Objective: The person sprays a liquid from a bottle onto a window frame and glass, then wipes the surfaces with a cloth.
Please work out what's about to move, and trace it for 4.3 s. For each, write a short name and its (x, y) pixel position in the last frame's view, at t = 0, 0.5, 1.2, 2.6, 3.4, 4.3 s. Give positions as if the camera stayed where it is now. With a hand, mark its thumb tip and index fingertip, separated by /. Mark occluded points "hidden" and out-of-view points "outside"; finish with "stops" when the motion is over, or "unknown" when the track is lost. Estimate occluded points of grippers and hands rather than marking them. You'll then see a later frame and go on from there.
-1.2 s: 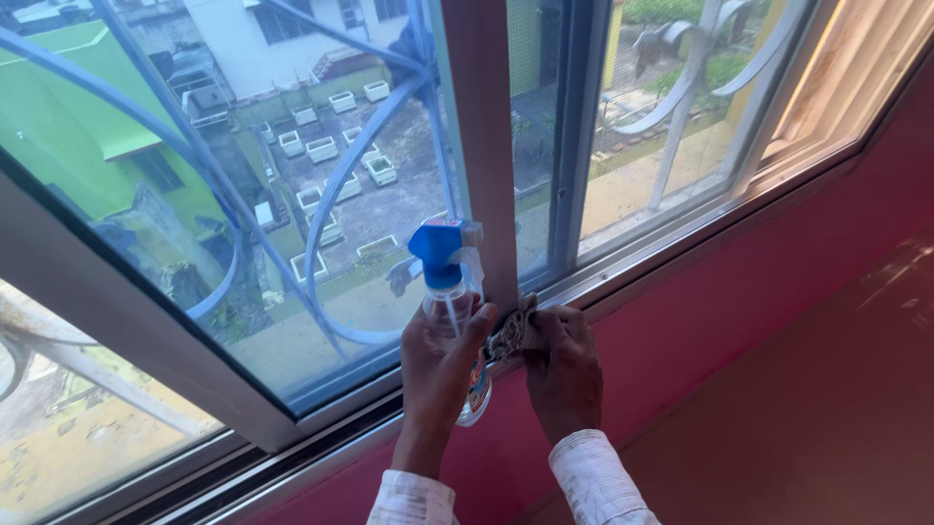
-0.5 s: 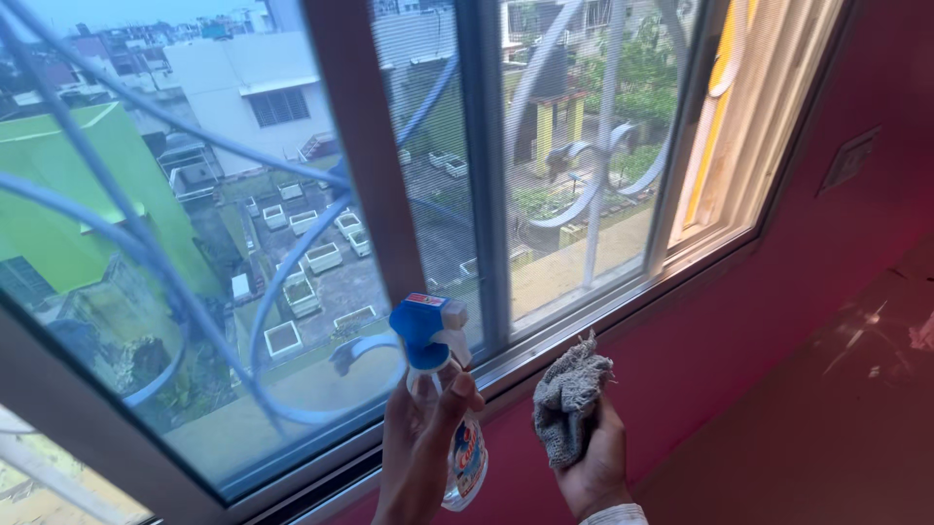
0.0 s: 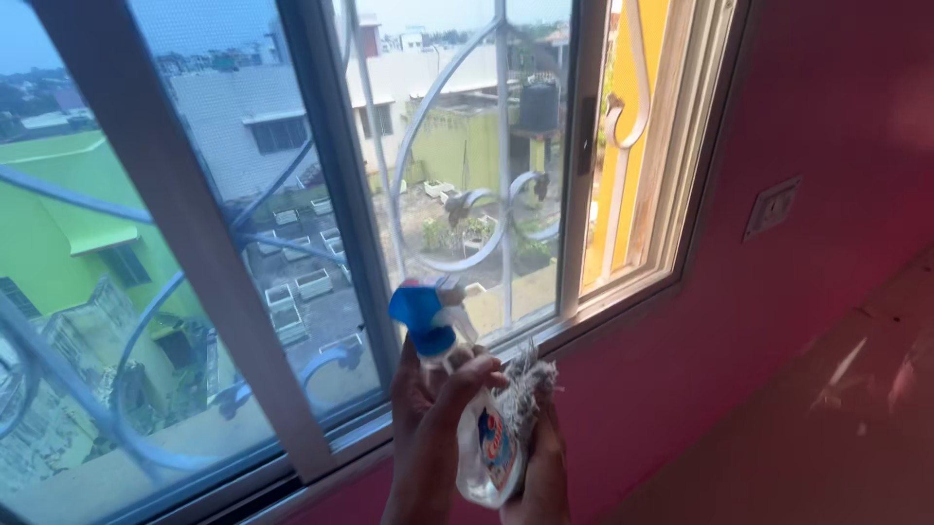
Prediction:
clear spray bottle with blue nozzle: (463, 394) (589, 308) (599, 83) outside outside outside
grey frayed cloth: (525, 397) (603, 334) (653, 177) outside outside outside
left hand: (477, 365)/(464, 323) (596, 257)/(584, 235) outside/(616, 9) outside outside outside
right hand: (547, 393)/(511, 369) (621, 338)/(603, 322) (658, 167)/(664, 154) outside outside outside

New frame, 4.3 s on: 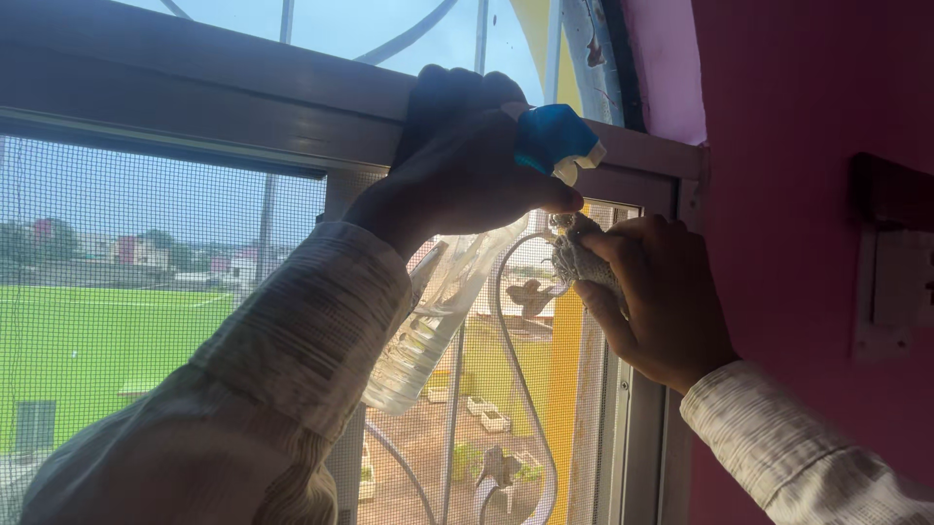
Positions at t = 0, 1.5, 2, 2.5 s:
clear spray bottle with blue nozzle: (464, 265) (469, 273) (493, 291) (506, 291)
grey frayed cloth: (582, 255) (574, 260) (586, 279) (593, 281)
left hand: (568, 216)/(536, 157) (558, 211)/(528, 142) (592, 234)/(533, 157) (588, 227)/(542, 159)
right hand: (582, 292)/(591, 248) (601, 287)/(588, 250) (614, 302)/(594, 251) (616, 311)/(605, 260)

